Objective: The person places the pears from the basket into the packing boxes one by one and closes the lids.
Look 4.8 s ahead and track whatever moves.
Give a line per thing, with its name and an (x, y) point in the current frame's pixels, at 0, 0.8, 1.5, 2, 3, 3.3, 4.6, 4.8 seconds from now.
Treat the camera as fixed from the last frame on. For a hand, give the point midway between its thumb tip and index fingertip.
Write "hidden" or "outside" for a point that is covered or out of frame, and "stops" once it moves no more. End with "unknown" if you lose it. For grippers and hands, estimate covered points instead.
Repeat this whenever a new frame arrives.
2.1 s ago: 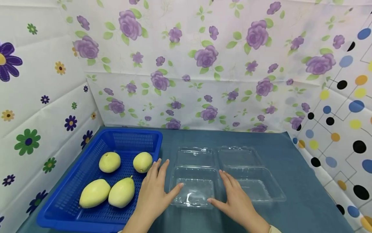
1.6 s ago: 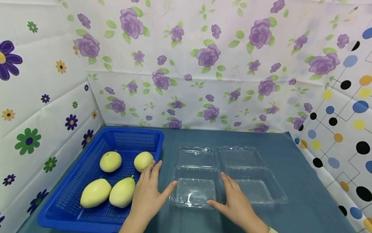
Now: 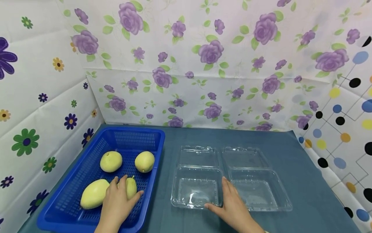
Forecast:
pale yellow pear with stem: (126, 192) (125, 192) (127, 193) (126, 194) (130, 197) (130, 199) (129, 184) (133, 182)
left hand: (134, 182) (129, 189) (129, 191) (129, 194) (133, 198) (133, 199) (130, 182) (134, 181)

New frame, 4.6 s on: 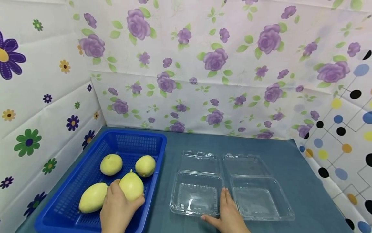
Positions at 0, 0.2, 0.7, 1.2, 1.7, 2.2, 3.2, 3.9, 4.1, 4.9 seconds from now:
pale yellow pear with stem: (131, 188) (135, 186) (143, 185) (156, 187) (168, 191) (173, 190) (177, 188) (182, 188) (183, 188) (188, 192)
left hand: (131, 186) (135, 185) (142, 184) (156, 185) (168, 189) (173, 189) (176, 187) (180, 187) (181, 187) (186, 190)

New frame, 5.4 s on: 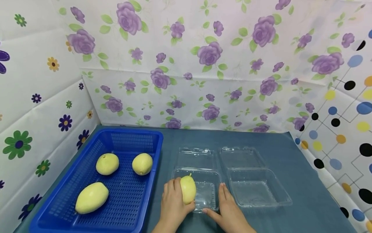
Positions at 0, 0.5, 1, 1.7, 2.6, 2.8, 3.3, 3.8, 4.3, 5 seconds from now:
left hand: (185, 189) (185, 190) (185, 189) (187, 188) (187, 183) (187, 183) (185, 185) (179, 184) (174, 183) (151, 180)

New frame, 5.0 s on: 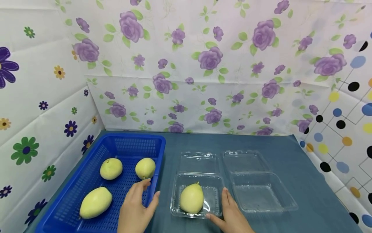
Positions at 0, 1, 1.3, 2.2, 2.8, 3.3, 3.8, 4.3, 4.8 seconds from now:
left hand: (153, 184) (119, 183) (107, 184) (103, 198) (100, 201) stops

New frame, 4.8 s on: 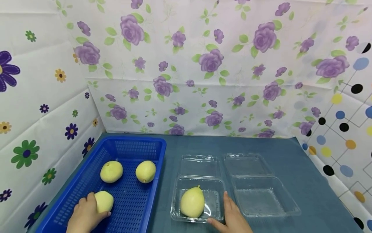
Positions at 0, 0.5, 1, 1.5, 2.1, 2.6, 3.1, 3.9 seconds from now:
large oblong pale yellow pear: (99, 205) (100, 205) (100, 202) (100, 200) (97, 197) (99, 196) (102, 196) (115, 195)
left hand: (103, 204) (103, 205) (104, 201) (103, 199) (99, 195) (101, 195) (104, 193) (117, 192)

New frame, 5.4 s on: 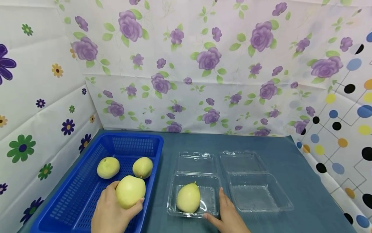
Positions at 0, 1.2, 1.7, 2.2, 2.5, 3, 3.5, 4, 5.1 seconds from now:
large oblong pale yellow pear: (130, 192) (152, 194) (163, 195) (174, 196) (180, 199) (184, 199) (190, 198) (197, 202) (206, 198)
left hand: (131, 189) (151, 190) (163, 191) (173, 193) (179, 195) (183, 196) (188, 195) (195, 198) (204, 195)

